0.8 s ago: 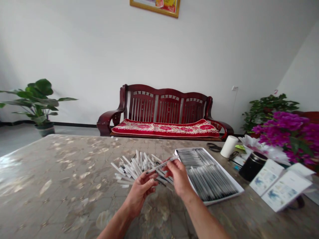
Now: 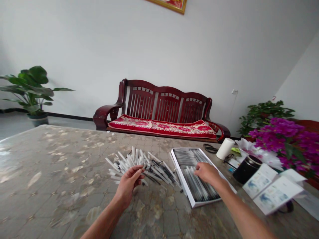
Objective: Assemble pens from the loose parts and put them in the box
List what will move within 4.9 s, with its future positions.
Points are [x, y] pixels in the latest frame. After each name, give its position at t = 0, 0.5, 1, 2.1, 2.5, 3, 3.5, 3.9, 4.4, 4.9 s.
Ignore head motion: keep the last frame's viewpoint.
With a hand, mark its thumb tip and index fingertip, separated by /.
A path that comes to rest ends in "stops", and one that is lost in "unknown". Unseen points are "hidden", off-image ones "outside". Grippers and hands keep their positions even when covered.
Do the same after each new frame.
translucent gel pen: hidden hidden [141, 177] [134, 172] [129, 171] [130, 172] [138, 173] [130, 166] [133, 169] [138, 171]
thin black pen refill: hidden hidden hidden [156, 164] [153, 173] [149, 175] hidden hidden hidden hidden
left hand: [142, 170]/[141, 167] [125, 164]/[123, 162] [147, 177]/[145, 178] [133, 169]/[134, 171] [128, 170]/[128, 170] [130, 168]/[130, 170] [140, 169]/[140, 171] [129, 165]/[130, 164] [135, 167]/[134, 169] [139, 169]/[138, 171]
right hand: [196, 171]/[195, 169] [187, 170]/[182, 168] [170, 181]/[169, 178] [161, 167]/[161, 168] [160, 175]/[157, 176] [160, 179]/[156, 180] [146, 180]/[147, 177] [143, 181]/[143, 179] [151, 176]/[147, 176] [153, 173]/[151, 172]

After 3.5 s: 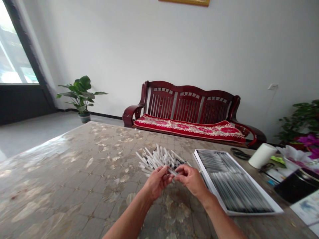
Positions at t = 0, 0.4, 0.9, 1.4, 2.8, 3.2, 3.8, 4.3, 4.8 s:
translucent gel pen: [166, 169] [158, 161] [161, 165] [165, 167] stops
left hand: [167, 165]/[167, 168] [157, 160]/[158, 160] [162, 163]/[162, 164] [166, 165]/[165, 167] [170, 166]/[168, 169] [171, 166]/[168, 170] stops
right hand: [174, 177]/[175, 174] [171, 177]/[170, 176] [177, 174]/[173, 173] [179, 171]/[177, 170] [180, 171]/[178, 176] [180, 169]/[178, 174] stops

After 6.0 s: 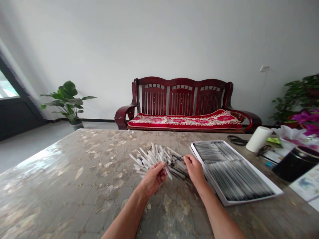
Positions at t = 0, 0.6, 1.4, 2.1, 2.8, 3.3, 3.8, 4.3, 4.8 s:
translucent gel pen: [165, 168] [141, 158] [149, 158] [151, 158] [158, 158] [158, 160] [155, 156] [160, 158] [188, 149]
clear pen cap: hidden hidden [173, 158] [170, 157] [168, 157] [166, 161] hidden hidden hidden
left hand: [166, 164]/[165, 167] [144, 155]/[143, 157] [153, 155]/[152, 157] [155, 156]/[154, 158] [156, 156]/[155, 159] [158, 158]/[156, 159] [155, 157]/[154, 158] [162, 161]/[160, 157] [164, 163]/[161, 156]
right hand: [185, 157]/[182, 160] [180, 165]/[176, 162] [175, 161]/[174, 162] [173, 153]/[173, 152] [170, 156]/[171, 156] [167, 161]/[166, 160] [175, 163]/[169, 155] [168, 157]/[166, 158] [188, 142]/[187, 145]

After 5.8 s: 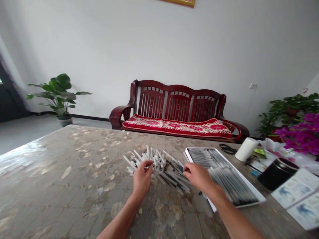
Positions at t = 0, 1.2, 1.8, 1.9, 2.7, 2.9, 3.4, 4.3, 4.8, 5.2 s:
translucent gel pen: [148, 167] [150, 165] [143, 160] [143, 161] [147, 162] [145, 159] [147, 161] [152, 162] stops
left hand: [153, 165]/[154, 163] [154, 160]/[153, 163] [149, 159]/[147, 162] [148, 158]/[147, 162] [150, 160]/[149, 162] [145, 160]/[146, 160] [148, 160]/[148, 162] [153, 160]/[151, 162] [154, 161]/[151, 163] [155, 161]/[153, 164]
right hand: [188, 172]/[186, 173] [171, 166]/[168, 163] [168, 169]/[164, 170] [167, 167]/[165, 168] [165, 162]/[166, 158] [169, 167]/[166, 167] [167, 165]/[165, 164] [165, 164]/[164, 163] [165, 163]/[164, 163] [167, 160]/[165, 170]

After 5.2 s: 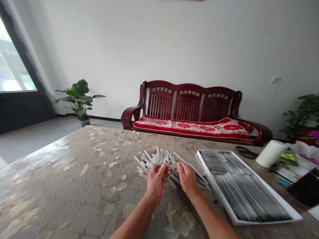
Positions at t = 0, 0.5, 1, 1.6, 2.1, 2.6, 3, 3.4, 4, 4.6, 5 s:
translucent gel pen: [164, 165] [164, 166] [164, 166] [166, 175] [154, 161] [156, 161] [157, 162] [160, 162] [164, 164] [167, 167] [218, 157]
left hand: [166, 164]/[163, 165] [166, 164]/[163, 166] [166, 164]/[163, 166] [170, 167]/[172, 176] [159, 159]/[157, 162] [159, 159]/[157, 161] [158, 159]/[156, 162] [159, 160]/[157, 163] [163, 162]/[161, 163] [169, 167]/[166, 166] [155, 160]/[153, 159]
right hand: [178, 163]/[176, 173] [176, 164]/[176, 174] [175, 164]/[176, 172] [178, 160]/[177, 172] [173, 169]/[171, 165] [176, 165]/[171, 163] [176, 165]/[172, 163] [175, 166]/[171, 165] [173, 169]/[171, 167] [177, 170]/[173, 170] [218, 157]/[216, 157]

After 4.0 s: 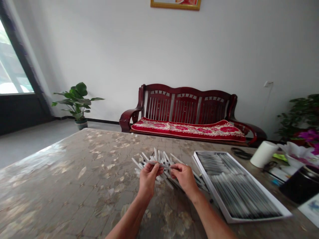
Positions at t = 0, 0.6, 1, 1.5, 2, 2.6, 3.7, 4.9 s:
translucent gel pen: [161, 165] [164, 167] [214, 158] hidden hidden hidden hidden hidden
translucent pen barrel: hidden hidden hidden hidden hidden [165, 173] [160, 167] [157, 167]
thin black pen refill: hidden hidden hidden hidden hidden [188, 170] [175, 171] hidden
left hand: [160, 163]/[158, 164] [166, 168]/[163, 167] [152, 161]/[150, 160] [147, 161]/[147, 160] [163, 166]/[162, 165] [171, 170]/[170, 175] [159, 165]/[160, 167] [160, 165]/[159, 167]
right hand: [170, 170]/[168, 168] [173, 170]/[170, 171] [214, 158]/[212, 158] [201, 157]/[199, 157] [194, 167]/[190, 165] [189, 171]/[188, 170] [180, 174]/[175, 174] [193, 172]/[190, 173]

